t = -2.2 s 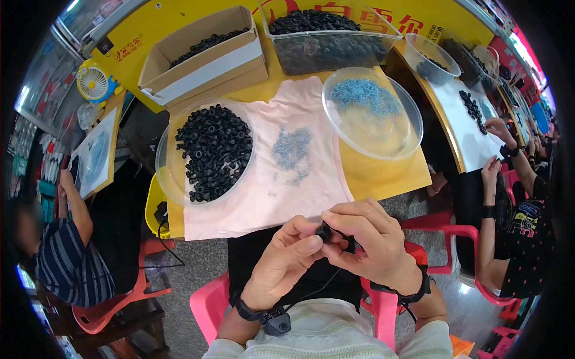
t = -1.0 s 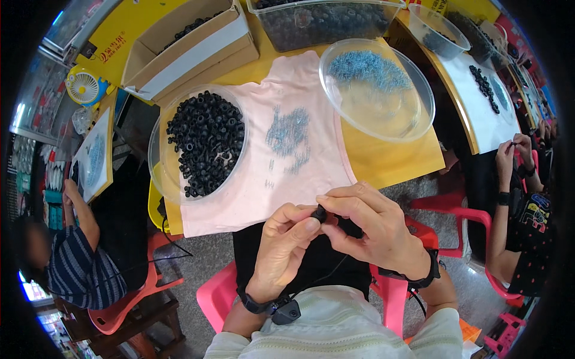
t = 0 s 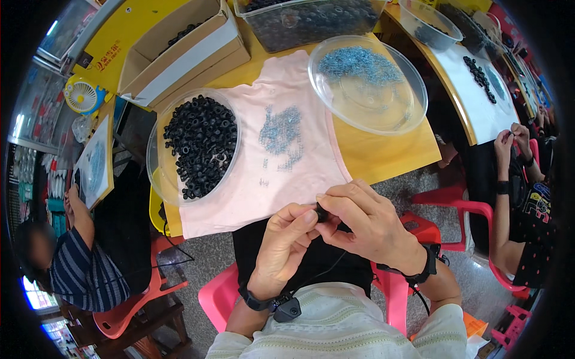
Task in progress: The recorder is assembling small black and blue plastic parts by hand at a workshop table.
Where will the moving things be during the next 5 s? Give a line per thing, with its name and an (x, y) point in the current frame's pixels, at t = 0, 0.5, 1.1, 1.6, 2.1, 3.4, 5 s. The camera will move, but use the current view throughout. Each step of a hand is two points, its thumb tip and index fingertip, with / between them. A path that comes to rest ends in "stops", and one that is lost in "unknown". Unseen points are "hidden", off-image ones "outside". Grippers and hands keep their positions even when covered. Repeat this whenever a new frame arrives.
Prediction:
black plastic cap with insert: (321, 213) (324, 215) (311, 200) (301, 192) (303, 188) hidden hidden
left hand: (308, 214)/(312, 210) (310, 215)/(314, 214) (300, 211)/(304, 195) (299, 199)/(299, 183) (303, 196)/(301, 181) (351, 200)/(348, 179) (360, 220)/(359, 205)
right hand: (324, 225)/(324, 199) (326, 226)/(327, 206) (321, 216)/(319, 188) (319, 202)/(320, 192) (318, 197)/(318, 188) (285, 163)/(284, 122) (290, 177)/(288, 140)

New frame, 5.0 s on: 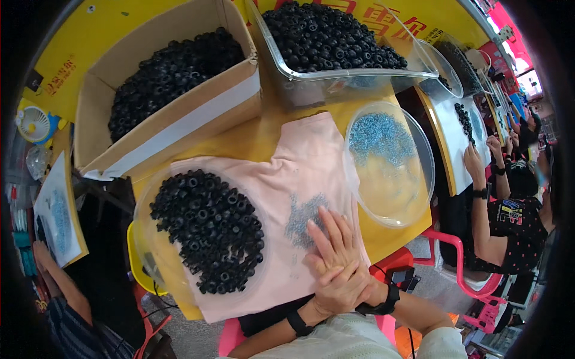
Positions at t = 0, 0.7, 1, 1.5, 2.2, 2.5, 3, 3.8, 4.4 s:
black plastic cap with insert: hidden hidden hidden (327, 266) (367, 258) (364, 273) hidden hidden hidden
left hand: (371, 285)/(369, 272) (318, 278)/(311, 262) (333, 269)/(320, 240) (320, 274)/(321, 258) (351, 263)/(356, 254) (351, 278)/(354, 270) (283, 293)/(291, 282) (210, 280)/(208, 269) (184, 274)/(178, 266)
right hand: (310, 256)/(310, 223) (319, 241)/(332, 206) (326, 242)/(337, 206) (360, 254)/(355, 233) (364, 261)/(377, 246) (360, 278)/(372, 267) (388, 193)/(407, 171) (310, 282)/(312, 276) (304, 274)/(303, 271)

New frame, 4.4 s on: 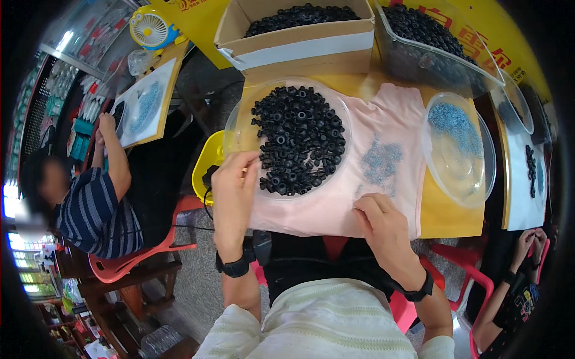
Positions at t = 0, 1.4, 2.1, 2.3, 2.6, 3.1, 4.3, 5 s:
black plastic cap: hidden (380, 212) (394, 223) (387, 219) (349, 215) (324, 221) (350, 230) (369, 229)
small bluish metal spring: hidden (410, 218) (373, 217) (364, 216) (350, 216) (325, 223) (352, 232) (371, 230)
left hand: (256, 164)/(254, 155) (371, 214)/(382, 200) (388, 226)/(395, 211) (378, 222)/(386, 207) (340, 216)/(349, 205) (316, 223)/(324, 216) (343, 231)/(352, 222) (362, 229)/(368, 221)
right hand: (360, 214)/(360, 208) (415, 223)/(417, 211) (402, 233)/(410, 217) (394, 233)/(402, 213) (374, 226)/(377, 205) (347, 171)/(349, 167) (395, 217)/(396, 206) (400, 224)/(399, 210)

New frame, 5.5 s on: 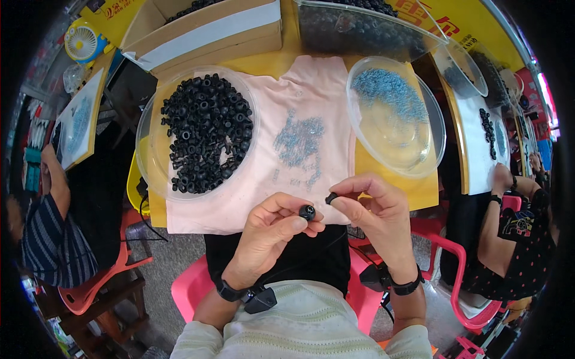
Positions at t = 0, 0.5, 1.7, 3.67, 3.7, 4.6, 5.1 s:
black plastic cap: (307, 213) (312, 211) (317, 211) (331, 225) (330, 226) (312, 231) (298, 215)
small black plastic insert: (331, 198) (320, 204) (324, 205) hidden hidden hidden (304, 214)
left hand: (297, 220)/(305, 204) (308, 222)/(310, 203) (310, 220)/(316, 207) (330, 231)/(340, 229) (329, 232)/(339, 230) (307, 239)/(315, 227) (294, 222)/(302, 205)
right hand: (334, 204)/(336, 190) (323, 210)/(325, 198) (327, 223)/(333, 204) (323, 236)/(331, 205) (321, 237)/(331, 208) (306, 238)/(313, 215) (321, 228)/(316, 197)

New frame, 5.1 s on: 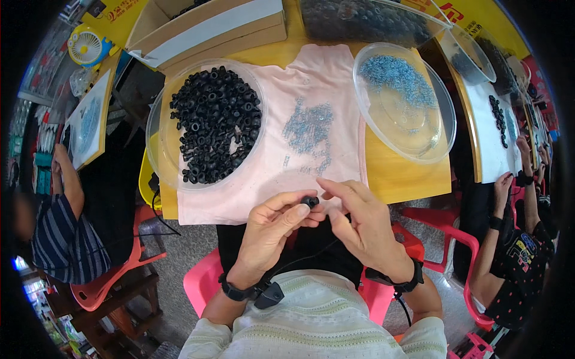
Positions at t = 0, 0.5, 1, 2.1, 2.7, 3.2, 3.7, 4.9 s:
black plastic cap: (308, 202) (328, 200) hidden hidden hidden (309, 175) (317, 179) hidden
small black plastic insert: (314, 201) (331, 200) hidden hidden hidden (317, 176) (324, 174) hidden
left hand: (304, 209)/(312, 192) (325, 209)/(329, 192) (323, 206)/(325, 189) (358, 226)/(369, 204) (329, 212)/(318, 162) (304, 185)/(304, 163) (307, 187)/(310, 172) (194, 168)/(183, 156)
right hand: (332, 215)/(326, 183) (346, 181)/(347, 155) (319, 173)/(333, 134) (320, 176)/(330, 137) (324, 165)/(347, 127) (340, 176)/(346, 144) (324, 192)/(336, 169) outside

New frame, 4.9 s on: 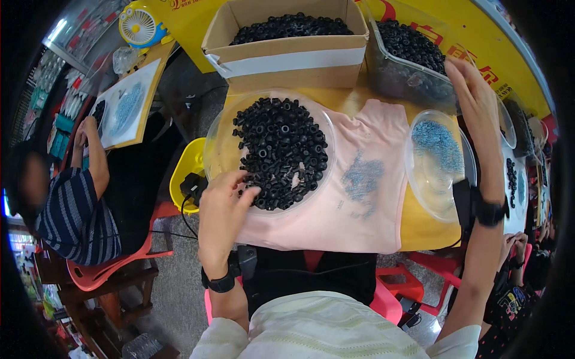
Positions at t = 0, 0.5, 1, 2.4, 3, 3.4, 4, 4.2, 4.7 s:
black plastic cap: hidden hidden hidden (365, 242) (363, 237) (341, 239) (298, 333) (302, 318) (342, 255)
small bluish metal spring: hidden hidden hidden (373, 241) (369, 236) (347, 274) (297, 336) (303, 322) (343, 255)
left hand: (254, 190)/(243, 175) (274, 200)/(273, 183) (276, 194)/(273, 174) (358, 248)/(362, 232) (356, 242)/(360, 230) (334, 237)/(342, 230) (286, 338)/(302, 328) (292, 327)/(306, 312) (338, 259)/(344, 248)
right hand: (450, 67)/(450, 66) (396, 217)/(399, 205) (357, 224)/(358, 213) (379, 246)/(380, 233) (369, 244)/(374, 229) (350, 246)/(347, 228) (261, 197)/(260, 194) (257, 192)/(256, 187) (360, 224)/(357, 212)

